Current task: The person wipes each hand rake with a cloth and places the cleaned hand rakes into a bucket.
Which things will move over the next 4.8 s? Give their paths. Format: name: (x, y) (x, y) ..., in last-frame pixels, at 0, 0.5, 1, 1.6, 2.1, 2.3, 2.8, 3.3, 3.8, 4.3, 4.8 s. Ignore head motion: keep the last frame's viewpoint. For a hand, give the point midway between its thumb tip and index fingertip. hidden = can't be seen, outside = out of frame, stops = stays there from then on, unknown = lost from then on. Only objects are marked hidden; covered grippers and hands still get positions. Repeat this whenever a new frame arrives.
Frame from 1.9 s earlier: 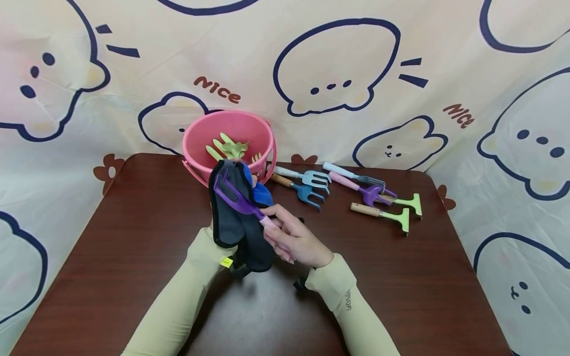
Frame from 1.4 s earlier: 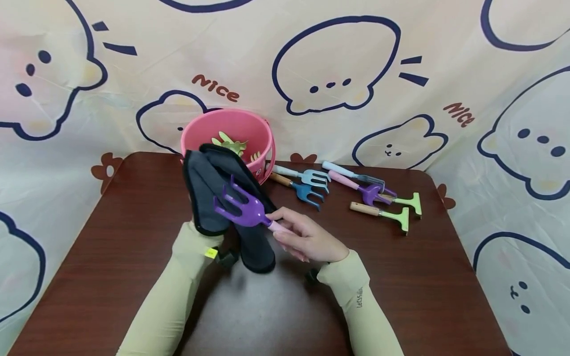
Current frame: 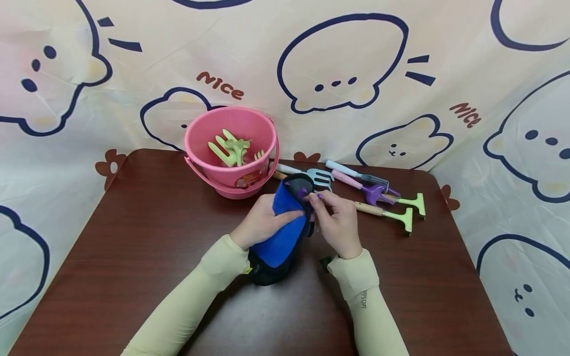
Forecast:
blue and dark gray cloth: (281, 230) (290, 239) (293, 242) (289, 246) (275, 252) stops
purple hand rake with pink handle: (298, 203) (312, 205) (319, 205) (333, 196) (357, 185) (344, 177) (319, 157) (250, 150) (248, 156) stops
teal hand rake with wooden handle: (281, 176) (281, 176) (281, 176) (281, 176) (281, 176) (281, 176) (281, 176) (281, 176) (281, 176) (292, 184) (293, 183)
left hand: (297, 204) (305, 201) (308, 215) (302, 217) (282, 229) (279, 234) (272, 239) stops
right hand: (303, 198) (322, 190) (338, 187) (358, 182) (386, 179) (372, 178) (344, 161) (265, 145) (269, 145) (283, 180) (287, 181)

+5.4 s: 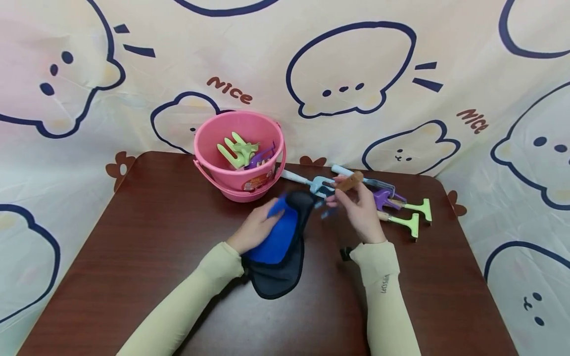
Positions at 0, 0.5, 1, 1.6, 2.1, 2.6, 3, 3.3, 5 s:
blue and dark gray cloth: (279, 242) (276, 226) (281, 235) (276, 237) (268, 231) (262, 228) (254, 223) (258, 214) hidden
teal hand rake with wooden handle: (338, 191) (330, 189) (303, 201) (291, 201) (291, 202) (292, 203) (288, 208) (297, 196) (292, 215)
left hand: (280, 206) (255, 187) (269, 193) (264, 193) (251, 186) (239, 178) (226, 174) (244, 181) unknown
right hand: (328, 182) (316, 195) (295, 204) (284, 208) (281, 209) (284, 213) (283, 216) (290, 206) (292, 221)

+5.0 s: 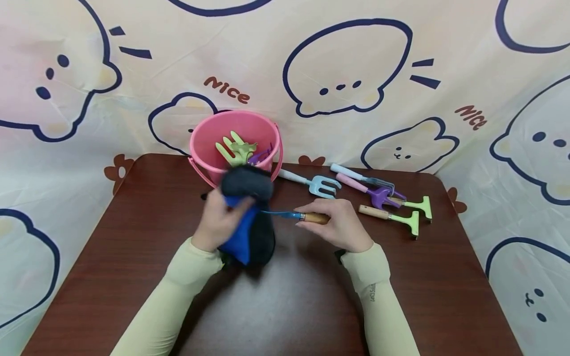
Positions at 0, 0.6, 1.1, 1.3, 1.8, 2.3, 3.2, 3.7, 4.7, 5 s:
blue and dark gray cloth: hidden (273, 226) (261, 235) (257, 235) (241, 214) (273, 221) (289, 228) (294, 238) (289, 246) (288, 249)
teal hand rake with wooden handle: (289, 215) (293, 222) (292, 222) (292, 222) (307, 205) (290, 199) (295, 214) (300, 212) (334, 187) (340, 183)
right hand: (291, 220) (293, 221) (293, 224) (293, 226) (307, 210) (285, 209) (302, 200) (311, 192) (355, 176) (359, 176)

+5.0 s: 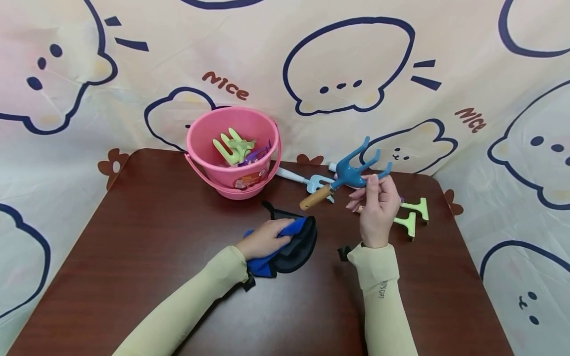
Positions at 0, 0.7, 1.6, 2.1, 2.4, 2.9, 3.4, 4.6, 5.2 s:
blue and dark gray cloth: (285, 248) (282, 250) (284, 249) (285, 249) (285, 249) (286, 247) (283, 239) (268, 233) (260, 234)
teal hand rake with wooden handle: (339, 183) (265, 140) (251, 156) stops
light blue hand rake: (307, 182) (307, 182) (307, 182) (306, 182) (305, 187) (318, 174) (333, 184) (278, 202) (277, 206)
left hand: (289, 228) (288, 231) (290, 232) (292, 231) (291, 231) (291, 232) (283, 214) (265, 196) (244, 185)
right hand: (358, 177) (284, 145) (272, 147) (287, 178) (291, 183) (317, 175) (325, 190) (278, 212) (274, 214)

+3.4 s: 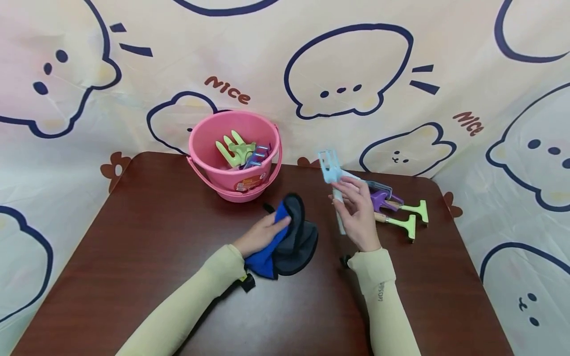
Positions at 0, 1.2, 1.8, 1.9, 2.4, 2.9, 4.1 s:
blue and dark gray cloth: (284, 241) (269, 235) (262, 236) (261, 236) (256, 241) (261, 228) (265, 232)
light blue hand rake: (335, 186) (281, 203) (280, 207) (280, 207) (285, 208) (302, 199) (285, 211)
left hand: (284, 216) (266, 198) (246, 187) (242, 185) (231, 178) (236, 178) (241, 185)
right hand: (326, 192) (279, 214) (276, 216) (276, 216) (282, 218) (297, 208) (283, 220)

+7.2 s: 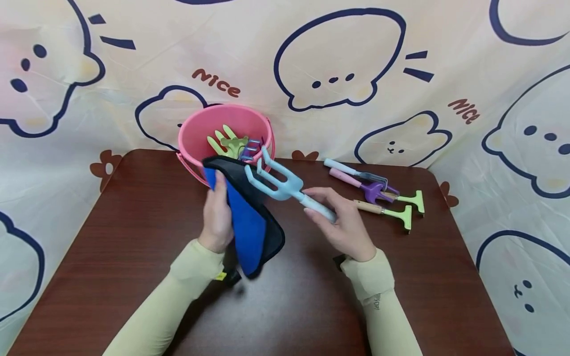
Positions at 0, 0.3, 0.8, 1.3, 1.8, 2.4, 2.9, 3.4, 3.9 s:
blue and dark gray cloth: (248, 216) (268, 236) (270, 237) (278, 244) (278, 249) (275, 253) (274, 256) stops
light blue hand rake: (297, 195) (278, 197) (288, 210) (295, 214) (302, 209) (325, 195) (399, 179) (367, 175) (274, 121)
left hand: (225, 171) (266, 196) (281, 212) (292, 224) (294, 229) (294, 235) (291, 240) (293, 243) (292, 249)
right hand: (298, 205) (280, 213) (289, 209) (296, 205) (308, 196) (338, 181) (415, 178) (382, 169) (288, 120)

